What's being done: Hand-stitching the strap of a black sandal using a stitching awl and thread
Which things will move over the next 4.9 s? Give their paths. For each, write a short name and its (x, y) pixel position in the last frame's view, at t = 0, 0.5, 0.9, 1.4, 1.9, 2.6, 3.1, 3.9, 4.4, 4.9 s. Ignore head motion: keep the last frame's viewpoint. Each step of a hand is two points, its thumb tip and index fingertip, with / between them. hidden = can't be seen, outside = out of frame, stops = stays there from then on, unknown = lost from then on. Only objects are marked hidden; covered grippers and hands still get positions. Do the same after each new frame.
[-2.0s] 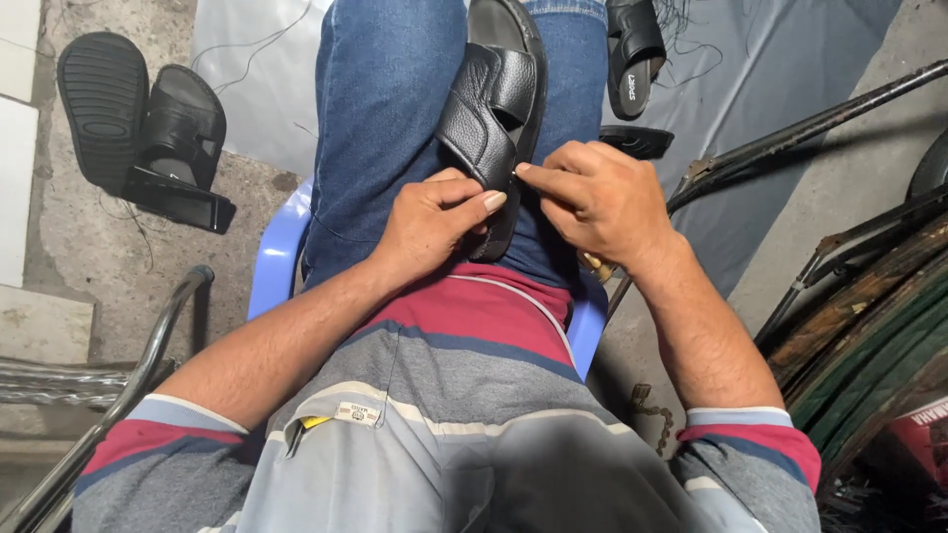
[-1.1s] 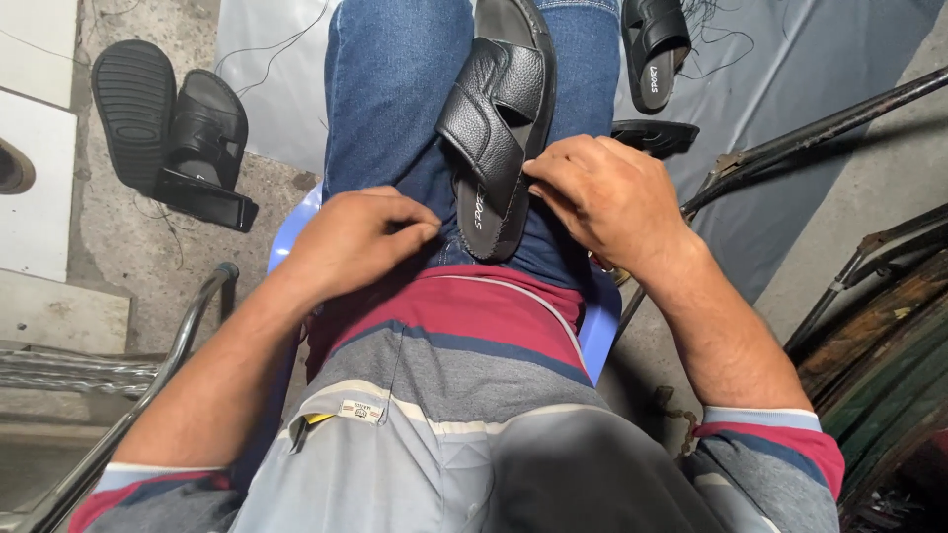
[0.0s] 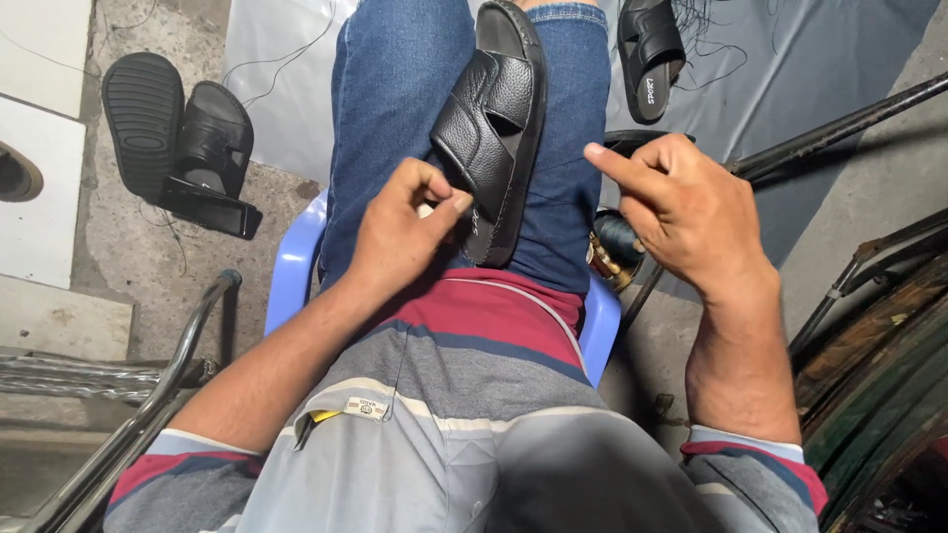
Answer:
black leather sandal: (495, 130) (497, 134) (497, 133) (491, 136) (498, 135) (498, 135) (513, 144) (571, 158) (542, 142) (502, 153)
brass and wood stitching awl: (630, 175) (609, 221) (572, 205) (896, 204) (574, 200) (573, 200) (560, 236) (605, 265) (571, 265) (537, 263)
thin black thread: (551, 163) (543, 202) (522, 197) (613, 202) (532, 181) (524, 181) hidden hidden hidden hidden
left hand: (459, 201)/(442, 193) (521, 205)/(526, 195) (506, 222)/(509, 217) (481, 235)/(481, 228) (473, 275)/(485, 278) (466, 212)/(474, 194) (459, 225)/(459, 192) (558, 290)/(526, 165) (444, 249)/(448, 234) (448, 234)/(441, 182)
right hand: (630, 192)/(599, 154) (578, 229)/(571, 160) (532, 198)/(536, 187) outside (545, 185)/(542, 179) (536, 180)/(533, 177) (511, 244)/(548, 182) (577, 256)/(577, 228) (525, 261)/(574, 207) (494, 272)/(540, 207)

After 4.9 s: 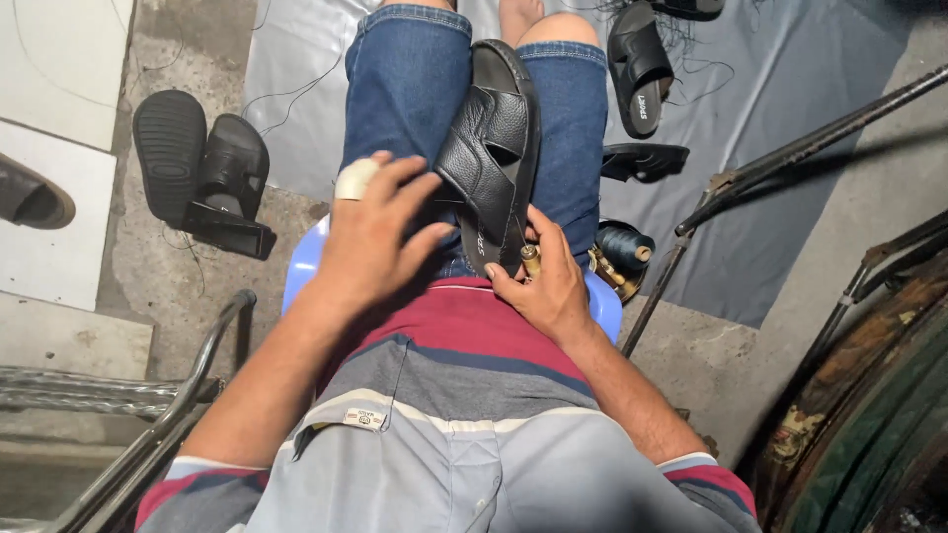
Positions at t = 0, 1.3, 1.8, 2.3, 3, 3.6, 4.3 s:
black leather sandal: (493, 157) (524, 146) (527, 146) (498, 154) (491, 151) (492, 143) (493, 140)
brass and wood stitching awl: (530, 259) (581, 236) (577, 242) (531, 253) (569, 217) (556, 204) (547, 205)
left hand: (445, 230)/(437, 182) (508, 269)/(473, 159) (516, 270)/(476, 159) (460, 258)/(465, 232) (497, 217)/(485, 205) stops
right hand: (490, 269)/(532, 207) (551, 231)/(591, 176) (569, 223)/(576, 176) (479, 263)/(535, 194) (540, 218)/(527, 196) (548, 206)/(521, 189) (530, 212)/(511, 190)

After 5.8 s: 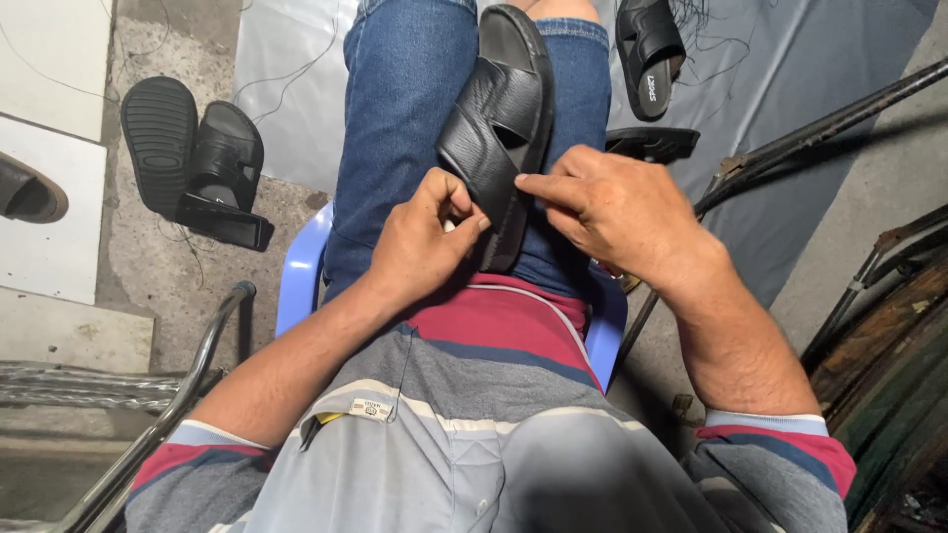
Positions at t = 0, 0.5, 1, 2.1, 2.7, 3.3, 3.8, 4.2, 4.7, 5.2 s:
brass and wood stitching awl: (560, 195) (566, 200) (561, 198) (564, 198) (608, 232) (560, 219) (925, 194) (577, 189) stops
thin black thread: hidden (475, 207) (478, 206) hidden (545, 213) (516, 205) (546, 228) (535, 172) stops
left hand: (480, 222)/(463, 210) (478, 216)/(458, 201) (482, 212)/(463, 198) (474, 214)/(460, 207) (523, 202)/(528, 191) (501, 224)/(505, 220) (463, 229)/(458, 192) (455, 281)/(478, 284) (471, 218)/(478, 201) (475, 219)/(474, 194)
right hand: (546, 208)/(526, 187) (556, 207)/(533, 188) (555, 203)/(527, 185) (562, 216)/(530, 188) (571, 239)/(557, 178) (533, 218)/(537, 211) (917, 142)/(926, 120) (535, 176)/(534, 167) (548, 172)/(546, 164) (543, 169)/(545, 161)

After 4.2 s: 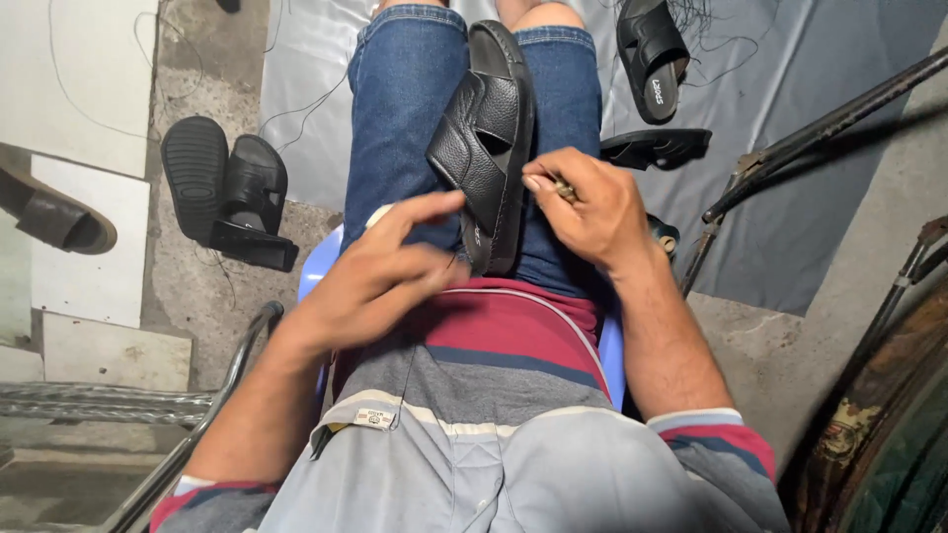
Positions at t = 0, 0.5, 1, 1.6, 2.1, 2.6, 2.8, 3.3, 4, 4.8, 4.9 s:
brass and wood stitching awl: (563, 188) (573, 191) (571, 190) (604, 223) (556, 198) (554, 194) (552, 196) (556, 200) (548, 193) stops
thin black thread: (521, 175) (525, 172) (523, 171) hidden hidden hidden hidden hidden hidden (452, 219) (461, 209)
left hand: (442, 278)/(465, 280) (468, 224)/(475, 208) (472, 225)/(471, 202) (269, 217)/(254, 206) (483, 229)/(472, 205) (496, 210)/(490, 203) (493, 211)/(487, 204) (499, 216)/(493, 218) (498, 218)/(493, 214) (453, 231)/(460, 224) (458, 225)/(463, 211)
right hand: (522, 178)/(520, 170) (536, 175)/(533, 167) (532, 172)/(533, 165) (574, 224)/(571, 186) (542, 199)/(521, 187) (546, 197)/(520, 184) (547, 198)/(519, 185) (545, 204)/(521, 191) (527, 188)/(517, 181) (522, 189)/(521, 184) (519, 193)/(520, 185)

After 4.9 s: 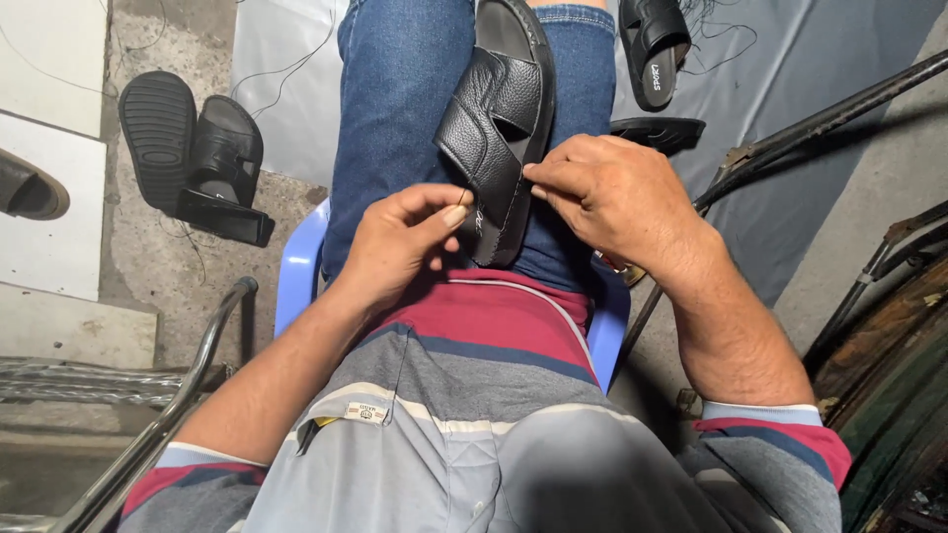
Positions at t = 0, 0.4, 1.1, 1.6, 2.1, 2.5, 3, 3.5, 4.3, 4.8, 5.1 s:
brass and wood stitching awl: (566, 184) (563, 187) (622, 182) (596, 197) (914, 185) (592, 198) (588, 184) (586, 188) (569, 191) stops
thin black thread: (464, 197) (493, 186) (556, 163) (531, 188) (557, 181) (548, 176) (537, 171) (532, 169) hidden hidden hidden
left hand: (460, 214)/(465, 199) (495, 199)/(468, 185) (541, 231)/(536, 158) (506, 220)/(513, 210) (485, 224)/(492, 218) (450, 211)/(453, 178) (367, 220)/(390, 159) (463, 204)/(470, 186) (437, 221)/(437, 171) (498, 202)/(492, 191) (504, 199)/(499, 192)
right hand: (529, 184)/(529, 176) (531, 191)/(527, 179) (640, 200)/(583, 154) (552, 185)/(568, 197) outside (559, 183)/(563, 154) (550, 179)/(548, 174) (543, 174)/(540, 168) (564, 194)/(535, 177) stops

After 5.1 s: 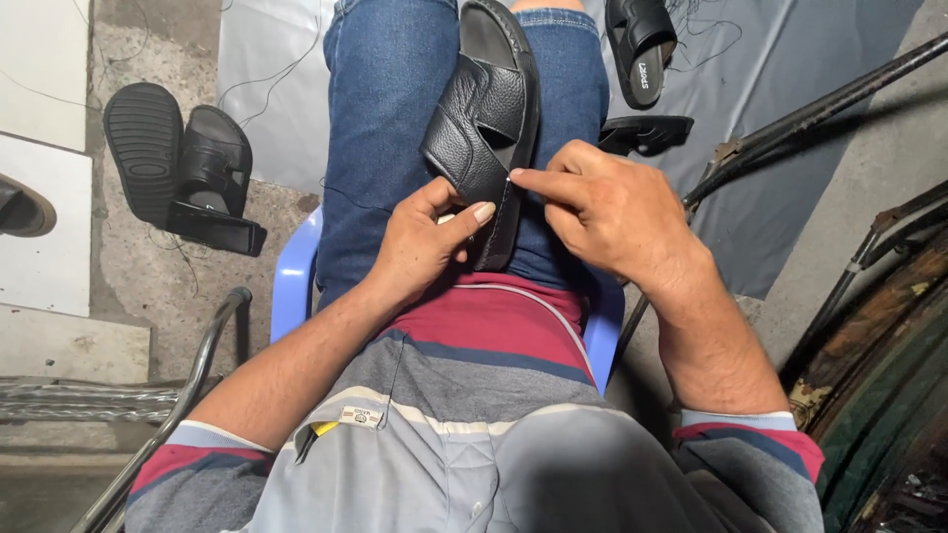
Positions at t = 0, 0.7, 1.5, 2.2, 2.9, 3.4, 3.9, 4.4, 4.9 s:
brass and wood stitching awl: (554, 192) (549, 191) (554, 185) (606, 181) (599, 184) (699, 167) (601, 205) (568, 181) (574, 188)
thin black thread: hidden (465, 219) (501, 195) (537, 171) (530, 184) (569, 192) (526, 187) (520, 170) (522, 170)
left hand: (492, 208)/(487, 201) (453, 225)/(460, 217) (466, 205)/(442, 187) (524, 227)/(508, 158) (507, 213)/(515, 201) (500, 228)/(507, 219) (455, 222)/(451, 182) (387, 258)/(462, 227) (461, 219)/(458, 197)
right hand: (551, 197)/(519, 181) (519, 191)/(512, 181) (521, 189)/(512, 178) (616, 197)/(563, 154) (554, 169)/(569, 189) (694, 192)/(681, 177) (560, 198)/(569, 157) (530, 176)/(529, 165) (531, 175)/(531, 166)

